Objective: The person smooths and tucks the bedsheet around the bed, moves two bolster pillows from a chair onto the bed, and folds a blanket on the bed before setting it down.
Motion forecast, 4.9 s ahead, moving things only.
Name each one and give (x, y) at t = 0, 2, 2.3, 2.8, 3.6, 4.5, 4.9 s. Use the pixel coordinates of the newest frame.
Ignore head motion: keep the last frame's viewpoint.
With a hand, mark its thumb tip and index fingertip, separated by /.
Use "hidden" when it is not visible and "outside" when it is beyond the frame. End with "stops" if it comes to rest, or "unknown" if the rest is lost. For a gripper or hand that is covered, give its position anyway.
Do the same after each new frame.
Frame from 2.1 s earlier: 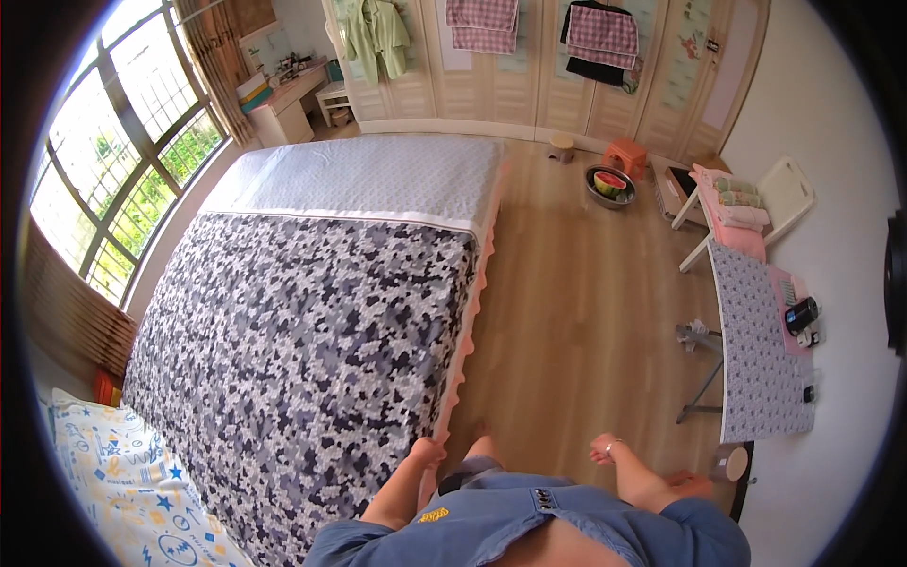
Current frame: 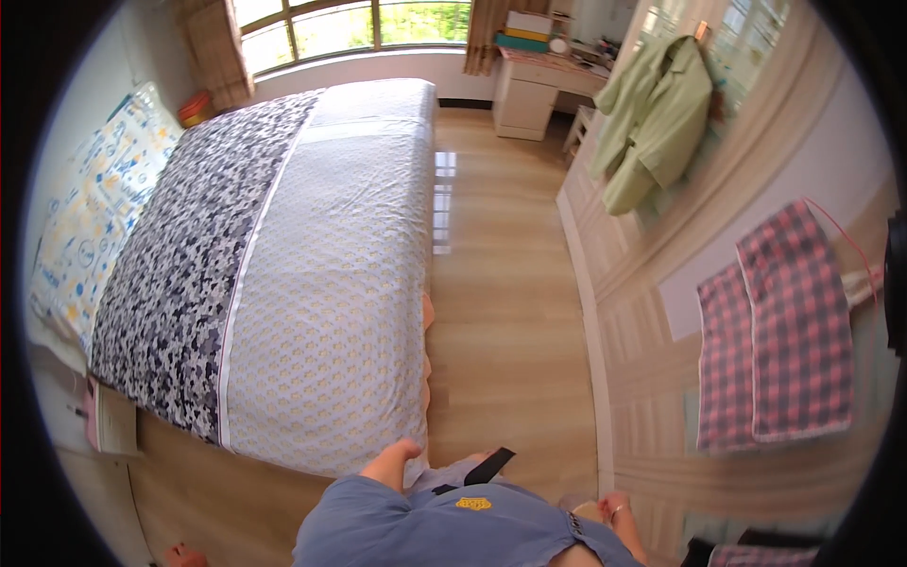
left hand: (419, 451)/(416, 452) (434, 113)/(435, 115) (438, 105)/(439, 108) (416, 100)/(418, 102) (346, 89)/(349, 90) (262, 110)/(265, 111) (250, 116)/(252, 117)
right hand: (600, 491)/(597, 493) (533, 124)/(532, 125) (512, 99)/(513, 101) (461, 74)/(462, 76) (371, 63)/(371, 65) (289, 83)/(290, 84) (229, 100)/(230, 99)

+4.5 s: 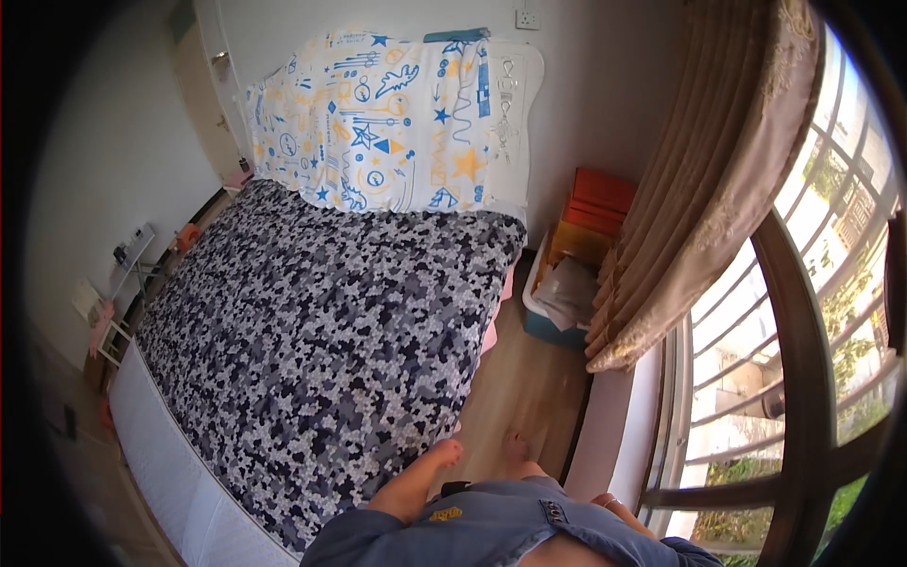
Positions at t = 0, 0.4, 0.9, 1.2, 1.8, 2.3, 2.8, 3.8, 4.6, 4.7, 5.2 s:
white blanket with blue and yellow doodles: (347, 128) (347, 128) (347, 128) (347, 128) (357, 125) (358, 130) (358, 160) (450, 157) (458, 149) (461, 148) (466, 146)
left hand: (461, 450)/(461, 455) (456, 418)/(456, 423) (452, 334)/(454, 341) (458, 222)/(457, 225) (486, 98)/(480, 89) (498, 103)/(498, 100) (471, 192)/(472, 196) (404, 235)/(397, 233) stops
right hand: (590, 498)/(585, 501) (570, 336)/(571, 339) (514, 136)/(514, 143) (505, 61)/(505, 65) (495, 45)/(502, 45) (514, 41)/(514, 43) (471, 93)/(471, 94) (428, 219)/(425, 215) (391, 194)/(393, 192) (392, 194)/(397, 193) (383, 195)/(387, 191)

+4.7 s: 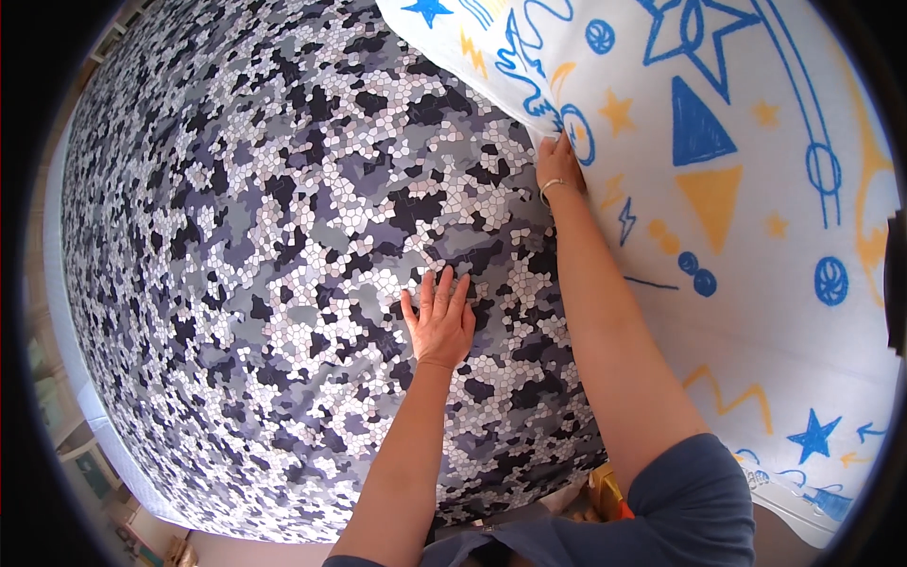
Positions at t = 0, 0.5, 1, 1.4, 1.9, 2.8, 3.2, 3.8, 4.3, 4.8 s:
white blanket with blue and yellow doodles: (716, 156) (719, 158) (727, 185) (728, 215) (726, 181) (697, 103) (700, 99) (702, 100) (729, 147) (743, 245)
left hand: (466, 306)/(464, 279) (467, 308)/(465, 278) (461, 304)/(460, 275) (457, 304)/(456, 276) (449, 292)/(446, 266) (417, 287)/(406, 259) unknown
right hand: (551, 138)/(565, 137) (536, 114)/(553, 105) (572, 227)/(587, 208) (582, 322)/(595, 295) (613, 381)/(625, 362) (513, 69)/(536, 55) (524, 79)/(542, 71) (523, 90)/(545, 75) (553, 221)/(568, 194) (613, 393)/(625, 373)

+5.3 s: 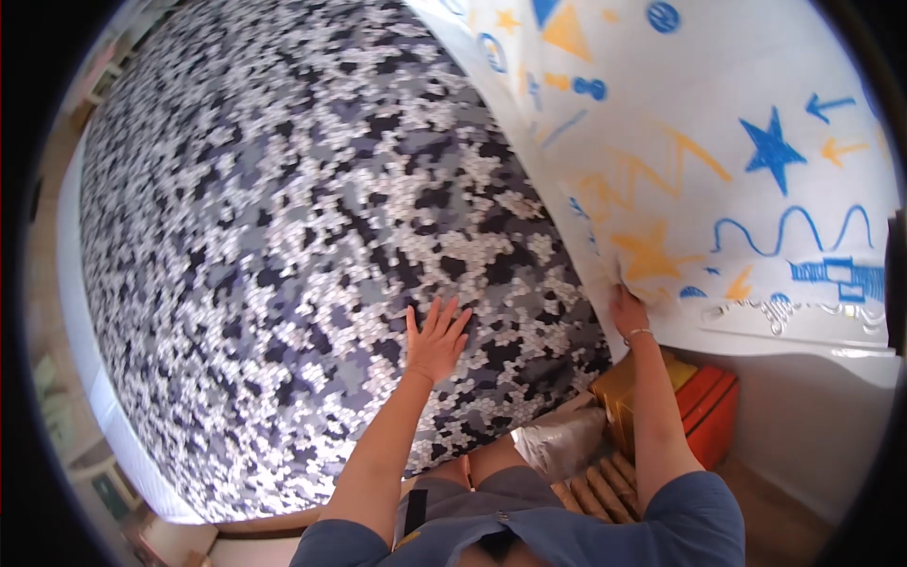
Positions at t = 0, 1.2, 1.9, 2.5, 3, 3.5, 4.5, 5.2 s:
white blanket with blue and yellow doodles: (666, 99) outside stops
left hand: (464, 336)/(468, 312) (364, 521)/(362, 513) (326, 548)/(332, 544) outside (193, 541)/(194, 541) (169, 521)/(171, 521) (98, 429)/(100, 430) (53, 293)/(55, 295)
right hand: (613, 302)/(619, 284) (384, 454)/(391, 453) (261, 455)/(268, 458) (190, 506)/(194, 506) (188, 475)/(191, 477) (149, 475)/(151, 475) (96, 393)/(96, 392) (86, 321)/(89, 319)

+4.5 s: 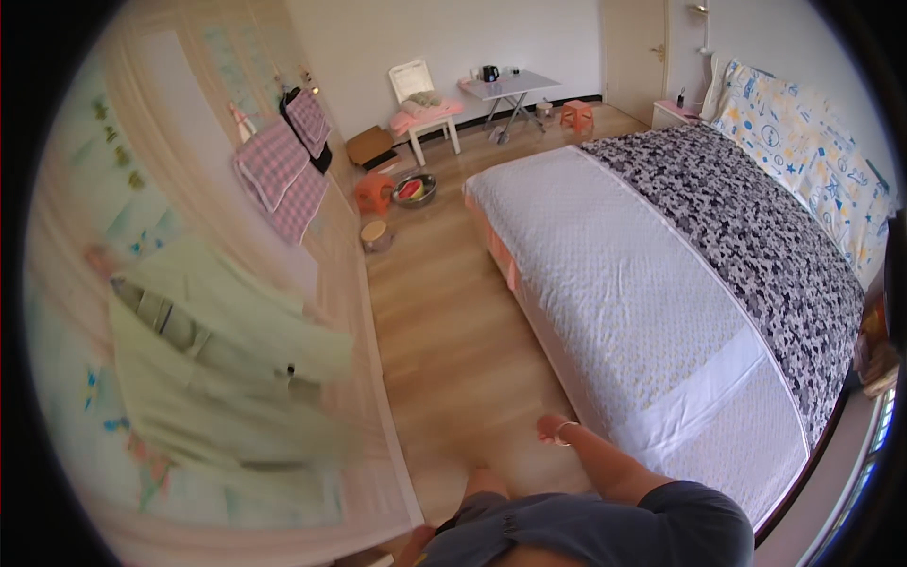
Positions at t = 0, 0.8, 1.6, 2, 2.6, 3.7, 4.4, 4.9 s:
white blanket with blue and yellow doodles: (805, 153) (805, 153) (805, 153) (805, 153) (805, 153) (805, 153) (805, 153) (766, 138)
left hand: (436, 521)/(440, 524) (423, 271)/(424, 277) (400, 193)/(398, 195) (450, 150)/(449, 152) (470, 138)/(468, 139) (587, 116)/(586, 117) (678, 120)/(680, 123) (709, 137)/(711, 139)
right hand: (545, 438)/(547, 436) (557, 332)/(562, 332) (483, 231)/(486, 234) (488, 209)/(489, 211) (521, 179)/(523, 182) (612, 140)/(610, 144) (653, 148)/(650, 149) (698, 146)/(696, 150)

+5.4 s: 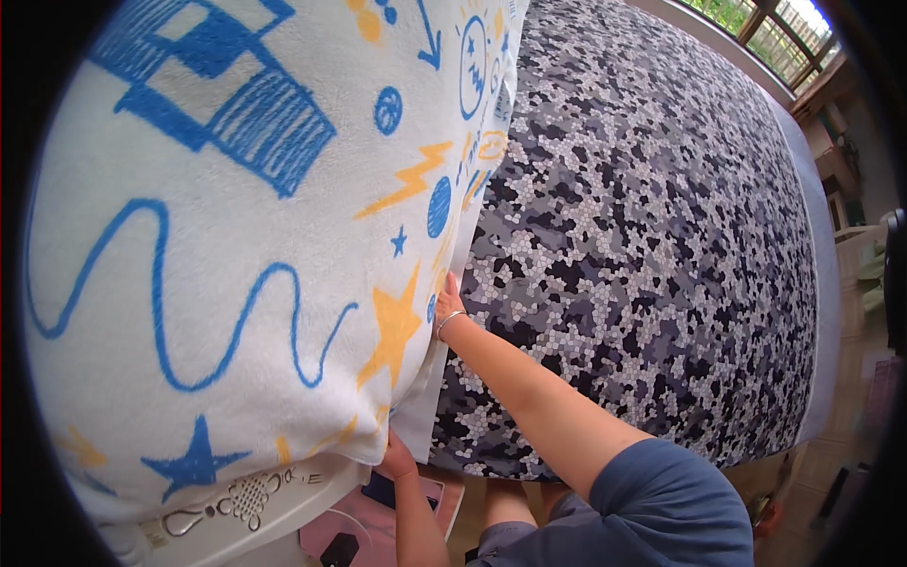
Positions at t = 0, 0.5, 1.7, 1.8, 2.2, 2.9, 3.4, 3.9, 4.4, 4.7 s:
white blanket with blue and yellow doodles: (298, 156) (312, 135) (393, 60) (386, 60) (368, 62) (380, 58) (376, 77) (328, 151) (257, 205) (269, 186)
left hand: (379, 425)/(371, 426) (415, 452)/(408, 455) (504, 143)/(496, 127) (504, 119)/(496, 104) (471, 110)/(450, 111) (488, 121)/(477, 107) (455, 228)/(445, 209) (455, 329)/(446, 304) (409, 413)/(398, 401) (416, 398)/(399, 383)
right hand: (421, 315)/(418, 287) (577, 274)/(589, 255) (609, 278)/(624, 263) stops

